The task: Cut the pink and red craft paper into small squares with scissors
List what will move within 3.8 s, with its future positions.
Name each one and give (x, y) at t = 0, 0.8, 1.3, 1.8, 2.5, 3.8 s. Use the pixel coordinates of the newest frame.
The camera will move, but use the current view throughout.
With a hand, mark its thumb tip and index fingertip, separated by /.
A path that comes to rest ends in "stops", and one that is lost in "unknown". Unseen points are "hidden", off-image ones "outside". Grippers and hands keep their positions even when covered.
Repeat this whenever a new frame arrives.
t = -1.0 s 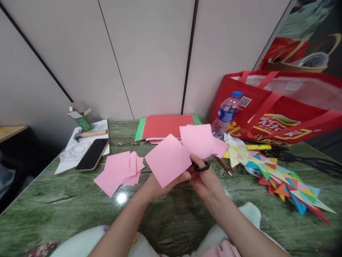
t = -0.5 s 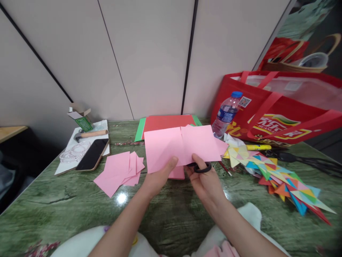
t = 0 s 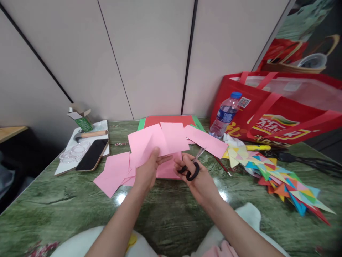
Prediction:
black-handled scissors: (192, 167) (175, 181) (176, 180) stops
left hand: (163, 146)/(163, 145) (157, 150)/(157, 149) unknown
right hand: (185, 157)/(184, 157) (162, 194)/(161, 178) (163, 190)/(165, 177) (164, 189)/(165, 174) (164, 191)/(166, 174) (162, 186)/(168, 177)

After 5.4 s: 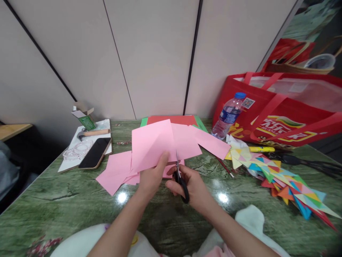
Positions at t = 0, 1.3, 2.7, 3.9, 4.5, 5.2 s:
creased pink paper sheet: (165, 144) (168, 146) (169, 146) (176, 147) (179, 146) (182, 146)
left hand: (166, 152)/(164, 155) (170, 156)/(165, 153) (169, 156)/(165, 153) (173, 158)/(172, 162) unknown
right hand: (164, 183)/(168, 176) (166, 180)/(171, 172) (168, 177)/(172, 176) stops

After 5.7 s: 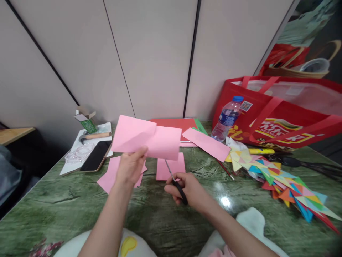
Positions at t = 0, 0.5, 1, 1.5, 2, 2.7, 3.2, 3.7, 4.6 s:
black-handled scissors: (175, 184) (187, 172) (197, 167) (194, 168) (195, 167) (199, 165) (201, 164) (199, 167) (195, 169)
creased pink paper sheet: (148, 138) (125, 166) stops
creased pink paper sheet: (170, 167) (170, 167) (170, 167) (172, 166) (171, 164) (174, 159) (174, 162) (176, 164) (177, 162)
left hand: (148, 147)/(143, 144) (121, 162)/(100, 146) (167, 184)/(167, 148) (165, 180)/(166, 148) (168, 163)/(159, 141) (168, 161)/(167, 166) (159, 152)/(159, 143) (163, 157)/(165, 144) (171, 167)/(169, 142)
right hand: (164, 187)/(169, 186) (174, 167)/(177, 165) (186, 161)/(192, 156) (183, 164)/(187, 159) (182, 164)/(189, 158) (187, 161)/(191, 158) (189, 159)/(194, 158) (188, 159)/(190, 161) (185, 160)/(187, 160)

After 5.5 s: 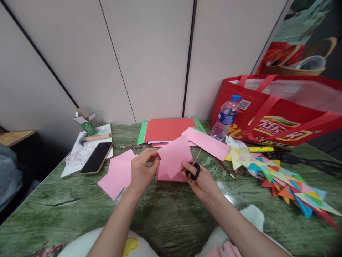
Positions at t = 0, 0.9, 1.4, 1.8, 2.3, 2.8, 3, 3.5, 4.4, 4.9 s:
black-handled scissors: (194, 167) (200, 164) (203, 165) (174, 189) (178, 185) stops
creased pink paper sheet: (175, 158) (172, 157) (156, 144) (153, 142) (159, 145) (162, 147) stops
left hand: (160, 159)/(164, 155) (174, 167)/(171, 150) (155, 149)/(153, 146) (155, 147)/(154, 141) (163, 155)/(166, 157) (165, 157)/(168, 160) stops
right hand: (183, 163)/(188, 163) (190, 162)/(193, 153) (192, 157)/(198, 152) (162, 208)/(160, 186) (165, 196)/(167, 179) (166, 193)/(168, 179) (165, 194)/(168, 178) (164, 196)/(167, 177) (164, 194)/(167, 180) (164, 193)/(169, 181)

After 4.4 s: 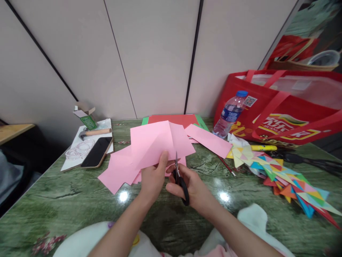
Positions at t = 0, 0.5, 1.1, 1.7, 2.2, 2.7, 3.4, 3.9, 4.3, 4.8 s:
right hand: (165, 190)/(168, 176) (165, 189)/(170, 177) (164, 187)/(169, 177) (164, 187)/(170, 179) (164, 185)/(169, 178) (165, 185)/(169, 173) (166, 182)/(170, 176) (166, 179)/(170, 177) stops

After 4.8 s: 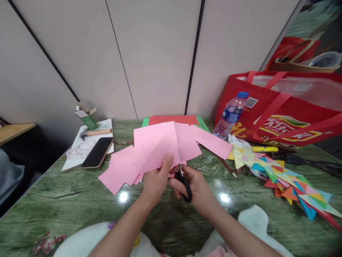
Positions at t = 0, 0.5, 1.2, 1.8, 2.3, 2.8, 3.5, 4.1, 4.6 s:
black-handled scissors: (183, 178) (185, 178) (185, 178) (188, 180) (188, 180) (189, 179) (189, 176) (196, 171) (193, 167)
creased pink paper sheet: (167, 145) (169, 146) (170, 146) (178, 148) (178, 147) (178, 147) (177, 147) (155, 150) (165, 191)
left hand: (170, 156)/(169, 157) (172, 157)/(173, 162) (172, 158)/(172, 159) (176, 159)/(176, 159) unknown
right hand: (168, 179)/(171, 176) (167, 180)/(173, 172) (168, 180)/(174, 173) (170, 180)/(177, 172) (169, 178)/(178, 171) (169, 177)/(179, 174) (171, 175)/(177, 173) (180, 167)/(184, 166) (180, 164)/(182, 157)

